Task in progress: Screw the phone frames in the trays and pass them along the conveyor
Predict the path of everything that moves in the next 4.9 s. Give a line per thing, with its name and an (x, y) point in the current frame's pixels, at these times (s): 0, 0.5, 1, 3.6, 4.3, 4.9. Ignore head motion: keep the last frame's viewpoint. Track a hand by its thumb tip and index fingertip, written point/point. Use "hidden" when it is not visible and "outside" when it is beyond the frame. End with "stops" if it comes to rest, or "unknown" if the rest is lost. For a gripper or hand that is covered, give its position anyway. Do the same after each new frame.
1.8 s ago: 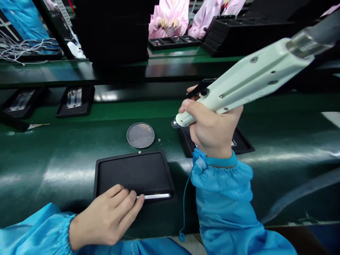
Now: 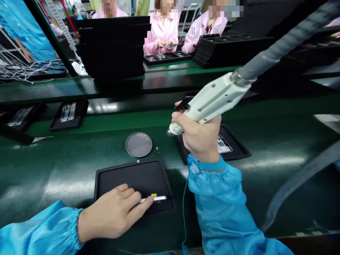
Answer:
pale green electric screwdriver: (210, 101) (213, 102) (227, 101) (191, 112) (142, 131) (139, 132)
black tray: (133, 188) (136, 195) (125, 156) (109, 118) stops
phone frame with blue strips: (141, 200) (136, 192) (125, 160) (112, 116) stops
black tray: hidden (201, 95) (201, 95) (136, 200) (137, 195) (137, 195)
phone frame with blue strips: hidden hidden (203, 85) (119, 205) (119, 189) (118, 189)
left hand: (136, 207)/(153, 196) (127, 167)/(128, 168) (106, 129)/(107, 132) (113, 225)/(111, 214) (133, 212)/(133, 189) (133, 211)/(133, 190)
right hand: (174, 113)/(175, 107) (177, 109)/(182, 103) (194, 104)/(202, 103) (163, 119)/(170, 112) (128, 137)/(132, 133) (126, 138)/(131, 134)

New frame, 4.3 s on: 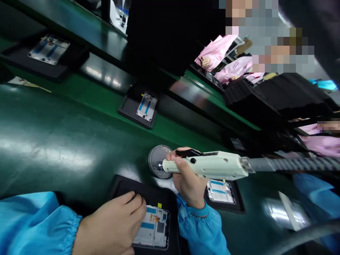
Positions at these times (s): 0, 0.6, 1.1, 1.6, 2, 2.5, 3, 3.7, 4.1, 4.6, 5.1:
pale green electric screwdriver: (210, 166) (206, 166) (204, 165) (314, 214) (241, 232) (223, 222) (218, 220) (317, 250) outside hidden outside
phone frame with blue strips: (143, 225) (142, 225) (141, 225) (140, 218) (140, 216) (139, 217) (138, 218) (152, 233) outside outside outside
left hand: (141, 249)/(142, 212) (141, 249)/(143, 214) (141, 248)/(142, 214) (143, 236)/(144, 202) (143, 236)/(144, 204) (144, 235)/(146, 206) (144, 234)/(142, 209) (142, 227)/(150, 207) outside outside/(161, 253) outside/(167, 251)
right hand: (177, 157)/(180, 152) (173, 157)/(178, 152) (172, 156)/(176, 152) (273, 191)/(274, 177) (188, 207)/(190, 194) (176, 202)/(178, 191) (172, 201)/(173, 194) (245, 205)/(253, 198) outside outside outside

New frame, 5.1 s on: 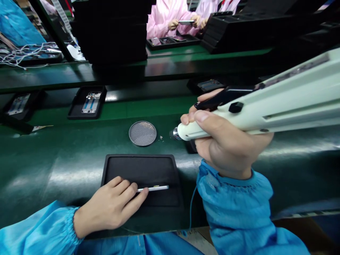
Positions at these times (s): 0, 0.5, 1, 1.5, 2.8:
pale green electric screwdriver: (260, 108) (263, 105) (273, 103) (279, 103) (269, 101)
left hand: (132, 198)/(146, 188) (135, 198)/(149, 188) (139, 201)/(154, 189) (138, 200)/(154, 188) (134, 203)/(146, 193)

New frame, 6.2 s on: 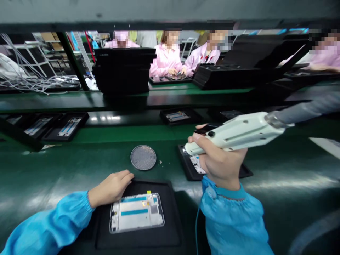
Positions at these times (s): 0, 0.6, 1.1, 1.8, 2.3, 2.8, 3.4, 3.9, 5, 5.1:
pale green electric screwdriver: (234, 135) (262, 120) (243, 120) (226, 119) (227, 119) (186, 128) (127, 139) (121, 142) (107, 157) (120, 153)
black tray: (137, 216) (147, 203) (125, 142) (115, 125) stops
phone frame with blue strips: (137, 212) (132, 162) (130, 139) (120, 123) stops
black tray: (179, 116) (179, 116) (179, 116) (172, 112) (153, 123) (140, 210) (132, 223) stops
phone frame with blue strips: (177, 116) (177, 116) (177, 116) (171, 111) (150, 119) (127, 209) (134, 206) (137, 204) (137, 200) (134, 202)
left hand: (129, 180)/(134, 179) (132, 210)/(129, 210) (112, 129)/(110, 129) (159, 125)/(157, 121) (139, 141)/(137, 137) (128, 240)/(123, 227) (137, 220)/(140, 198) (136, 218)/(139, 197) (136, 209)/(137, 197) (132, 211)/(134, 201)
right hand: (192, 133)/(200, 129) (214, 123)/(227, 125) unknown

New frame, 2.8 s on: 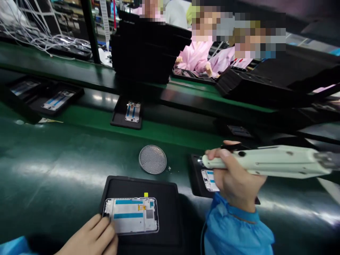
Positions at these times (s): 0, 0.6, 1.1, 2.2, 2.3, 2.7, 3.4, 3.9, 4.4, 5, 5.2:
pale green electric screwdriver: (263, 161) (154, 144) (144, 145) (133, 169) (152, 169) (190, 163) (177, 165) stops
black tray: (141, 215) (132, 222) stops
phone frame with blue strips: (131, 215) (135, 209) (138, 208) (138, 203) (135, 206) (122, 219) (118, 223) (119, 222) (120, 221) (123, 219) (124, 218)
left hand: (126, 247)/(121, 230) (138, 227)/(142, 202) (138, 225)/(142, 202) (137, 213)/(139, 199) (132, 215)/(135, 203) (122, 215)/(126, 211) (129, 209)/(130, 209) (124, 202)/(125, 204) (123, 207)/(128, 201) (124, 212)/(129, 204) (123, 213)/(128, 205)
right hand: (218, 148)/(227, 143) (152, 150)/(156, 145) (150, 151)/(153, 148) (162, 173)/(164, 163) (170, 168)/(175, 158) (180, 157)/(187, 157) (148, 215)/(147, 206) (146, 209)/(142, 211) (147, 209)/(141, 209) (146, 203)/(144, 209) (144, 202)/(143, 210)

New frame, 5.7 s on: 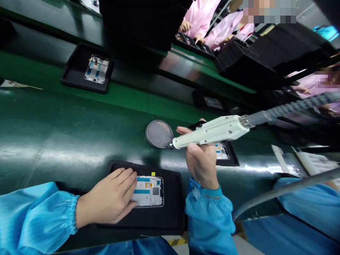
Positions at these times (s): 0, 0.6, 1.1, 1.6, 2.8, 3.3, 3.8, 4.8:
pale green electric screwdriver: (212, 132) (165, 154) (152, 157) (145, 160) (166, 169) (148, 163) (188, 174) (240, 153)
phone frame with blue strips: (140, 191) (147, 186) (148, 186) (148, 187) (146, 186) (147, 188) (151, 187) (136, 196)
left hand: (137, 200)/(137, 181) (146, 198)/(145, 178) (144, 196)/(143, 183) (144, 198)/(142, 184) (157, 198)/(157, 189) (160, 200)/(163, 187) (159, 201)/(163, 187) (167, 156)/(162, 160)
right hand: (187, 141)/(194, 127) (168, 161)/(167, 152) (162, 162)/(159, 155) (157, 163)/(156, 158) (166, 165)/(173, 180) (157, 158)/(162, 177) (193, 172)/(201, 157) unknown

